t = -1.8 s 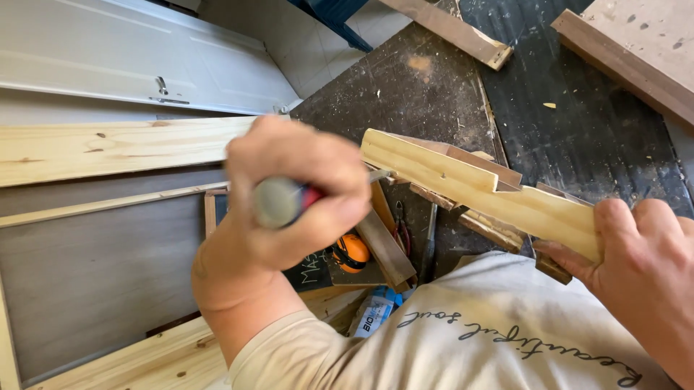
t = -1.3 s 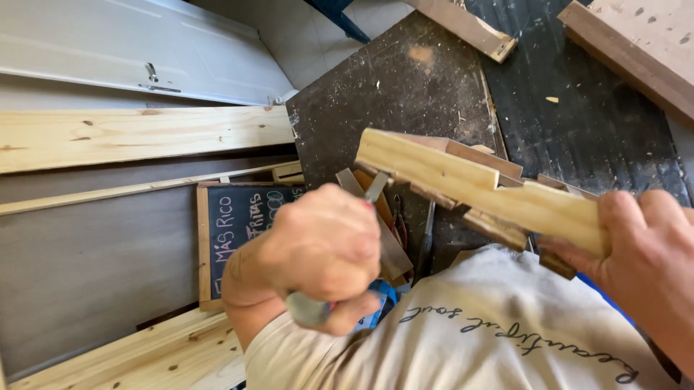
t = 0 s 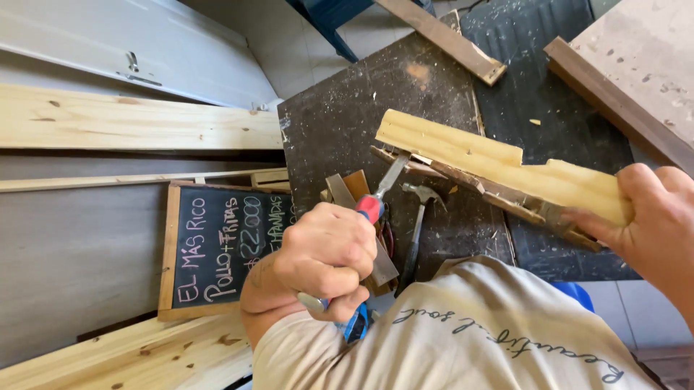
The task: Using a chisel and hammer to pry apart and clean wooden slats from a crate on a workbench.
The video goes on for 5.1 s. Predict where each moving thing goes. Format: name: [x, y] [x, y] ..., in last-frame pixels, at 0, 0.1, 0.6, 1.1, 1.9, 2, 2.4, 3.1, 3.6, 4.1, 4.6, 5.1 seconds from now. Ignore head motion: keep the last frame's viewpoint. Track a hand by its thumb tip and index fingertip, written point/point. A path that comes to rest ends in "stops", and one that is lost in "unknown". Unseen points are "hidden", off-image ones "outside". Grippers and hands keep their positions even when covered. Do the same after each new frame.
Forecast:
chisel with red and blue handle: [373, 202] [371, 210] [357, 228] [344, 213] [333, 258] [333, 253] [328, 228] [367, 214] [393, 208] [412, 195] [484, 227] [518, 316]
broken wooden crate section with notched pine slat: [510, 178] [509, 178] [508, 181] [505, 186] [494, 214] [495, 216] [492, 220] [492, 215] [489, 215] [493, 212] [485, 206] [478, 205]
left hand: [367, 282]/[342, 282] [365, 302]/[347, 296] [334, 319]/[324, 304] [282, 281]/[290, 277] [223, 327]/[235, 308] [222, 307]/[233, 295] [207, 240]/[221, 242] [283, 235]/[281, 208] [328, 249]/[308, 233] [380, 225]/[324, 224] [485, 322]/[404, 288] [601, 338]/[551, 301]
right hand: [570, 214]/[628, 202] [568, 215]/[628, 205] [568, 213]/[628, 198] [561, 224]/[625, 209] [549, 259]/[615, 244] [547, 261]/[613, 248] [546, 262]/[613, 256] [543, 255]/[616, 250] [542, 252]/[608, 244] [544, 246]/[614, 239] [533, 248]/[602, 236] [523, 245]/[588, 231]

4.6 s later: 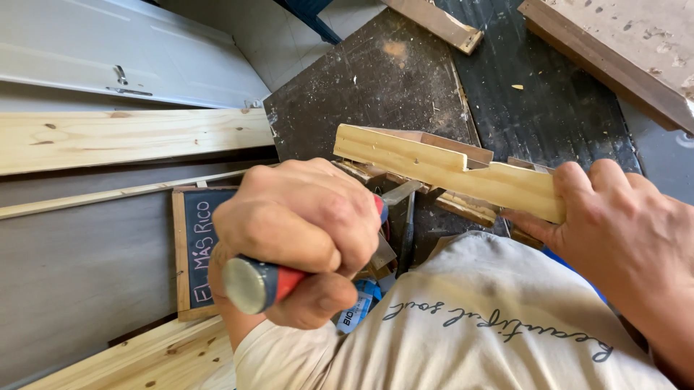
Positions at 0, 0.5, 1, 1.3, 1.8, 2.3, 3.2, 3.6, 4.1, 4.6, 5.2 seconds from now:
chisel with red and blue handle: [378, 207] [411, 288] [413, 246] [397, 284] [417, 329] [436, 253] [387, 282] [405, 336] [376, 293] [367, 308] [379, 282]
broken wooden crate section with notched pine slat: [461, 180] [453, 180] [450, 167] [448, 178] [447, 171] [452, 159] [445, 179] stops
left hand: [348, 299]/[323, 272] [486, 302]/[448, 271] outside/[368, 350] outside/[374, 388] [489, 344]/[447, 308] outside/[429, 365] [379, 369]/[360, 347] [461, 351]/[423, 316] outside/[350, 388] outside/[345, 389] [378, 384]/[349, 353]
right hand: [511, 217]/[578, 198] [499, 215]/[563, 194] [498, 204]/[565, 185] [495, 211]/[560, 191] [489, 203]/[561, 189] [497, 197]/[568, 178] [489, 212]/[557, 194] [496, 208]/[566, 191] [500, 213]/[565, 185] [496, 211]/[559, 180] [495, 212]/[558, 186]

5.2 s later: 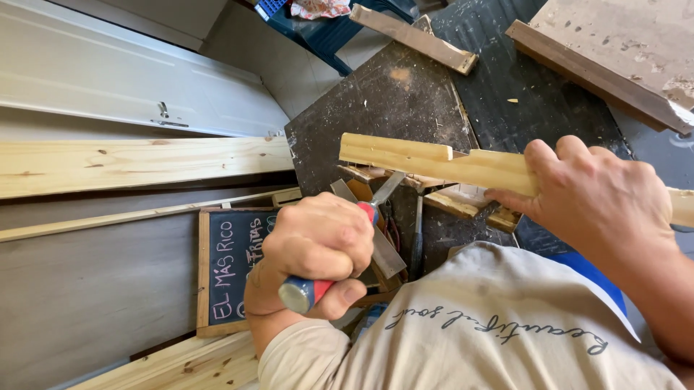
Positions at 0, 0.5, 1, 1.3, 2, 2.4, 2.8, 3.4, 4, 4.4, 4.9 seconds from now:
chisel with red and blue handle: [369, 211] [381, 196] [367, 260] [355, 240] [372, 236] [370, 278] [334, 271] [345, 189] [364, 178] [351, 188] [331, 162]
broken wooden crate section with notched pine slat: [448, 171] [451, 166] [452, 166] [454, 166] [450, 166] [452, 176] [461, 180] [453, 171] [464, 155] [482, 146] [464, 170]
left hand: [366, 289]/[345, 275] [390, 288]/[373, 280] [370, 358]/[361, 343] [351, 319]/[342, 311] [388, 329]/[373, 323] [380, 377]/[371, 358] [331, 351]/[324, 332] [343, 235]/[317, 237] [360, 275]/[361, 263] [339, 266]/[333, 266] [282, 234]/[267, 234]
right hand: [495, 201]/[554, 174] [500, 195]/[560, 168] [503, 195]/[566, 172] [500, 196]/[560, 164] [498, 196]/[557, 163] [501, 204]/[563, 178] [505, 199]/[570, 168] [503, 200]/[560, 175] [510, 188]/[569, 162] [522, 178]/[590, 158] [512, 209]/[571, 176]

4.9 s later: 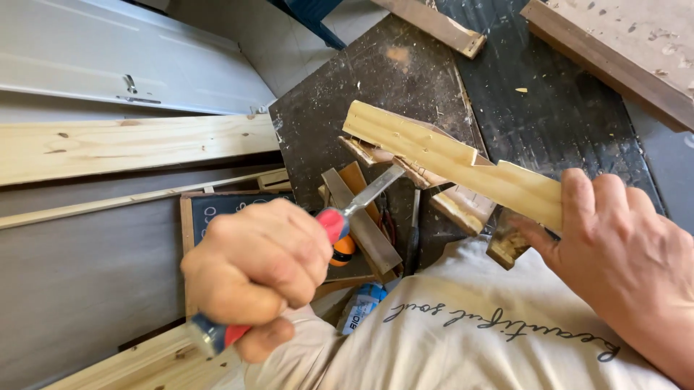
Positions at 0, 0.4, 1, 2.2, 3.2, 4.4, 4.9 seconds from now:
chisel with red and blue handle: [338, 220] [361, 230] [365, 222] [280, 227] [292, 238] [337, 251] [355, 283]
broken wooden crate section with notched pine slat: [468, 178] [462, 176] [475, 167] [452, 206] [455, 201] [458, 184] [459, 178]
left hand: [286, 335]/[264, 305] [410, 265]/[382, 258] [331, 348]/[338, 327] [190, 240]/[198, 242] [212, 260]/[212, 256] [324, 330]/[310, 319] [363, 387]/[346, 375]
right hand: [518, 222]/[582, 190] [509, 219]/[570, 186] [520, 216]/[584, 190] [512, 235]/[560, 208] [513, 226]/[564, 200] [512, 210]/[572, 190] [513, 205]/[570, 187]

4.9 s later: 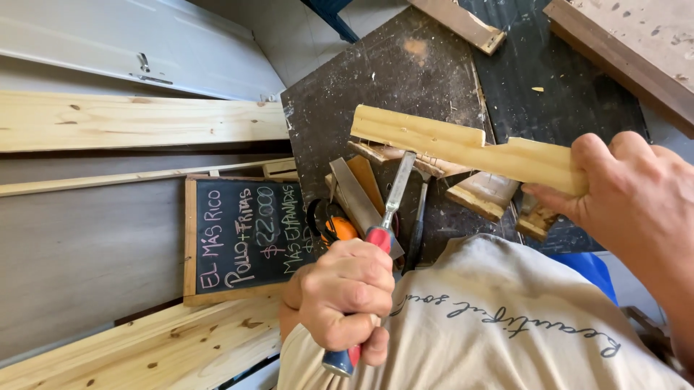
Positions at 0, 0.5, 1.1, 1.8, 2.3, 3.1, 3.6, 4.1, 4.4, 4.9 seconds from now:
chisel with red and blue handle: [381, 234] [376, 164] [393, 203] [355, 169] [395, 150] [337, 223] [382, 172] [388, 183] stops
broken wooden crate section with notched pine slat: [478, 159] [473, 161] [494, 133] [495, 150] [489, 143] [500, 148] [531, 153] [524, 176] [524, 174] [514, 182]
left hand: [385, 334]/[365, 324] [363, 159]/[351, 168] [404, 300]/[392, 287] [298, 222]/[286, 223] [382, 226]/[364, 221] [320, 296]/[314, 301] [404, 190]/[414, 197] [445, 204]/[432, 173] [434, 203]/[422, 154] [435, 196]/[424, 168]
right hand: [532, 188]/[594, 171] [523, 196]/[587, 181] [545, 168]/[608, 156] [544, 184]/[611, 177] [535, 184]/[603, 170] [550, 187]/[617, 172] [583, 192]/[642, 166] [562, 214]/[635, 199] [563, 214]/[631, 200] [553, 219]/[622, 210]

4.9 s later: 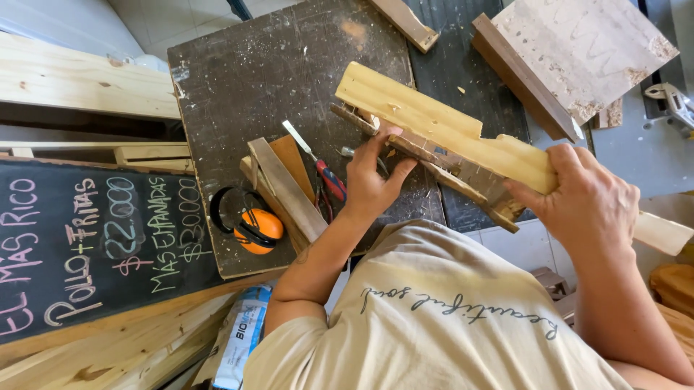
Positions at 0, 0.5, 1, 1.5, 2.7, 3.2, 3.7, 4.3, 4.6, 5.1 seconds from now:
chisel with red and blue handle: [320, 165] [320, 165] [320, 165] [320, 165] [318, 161] [271, 141] [448, 141] [440, 108] [455, 10] [508, 124]
broken wooden crate section with notched pine slat: [472, 153] [471, 150] [466, 146] [457, 128] hidden [464, 139] [442, 147] [437, 153] [436, 156] [432, 161]
left hand: [412, 161]/[397, 133] [423, 162]/[416, 135] [410, 136]/[417, 143] [413, 121]/[420, 118] [335, 191]/[344, 179] [266, 158]/[231, 149] [446, 165]/[369, 114] [468, 26]/outside outside [577, 104]/[590, 37]
right hand: [508, 184]/[557, 174] [508, 181]/[558, 172] [507, 180]/[548, 161] [579, 178]/[606, 187] unknown

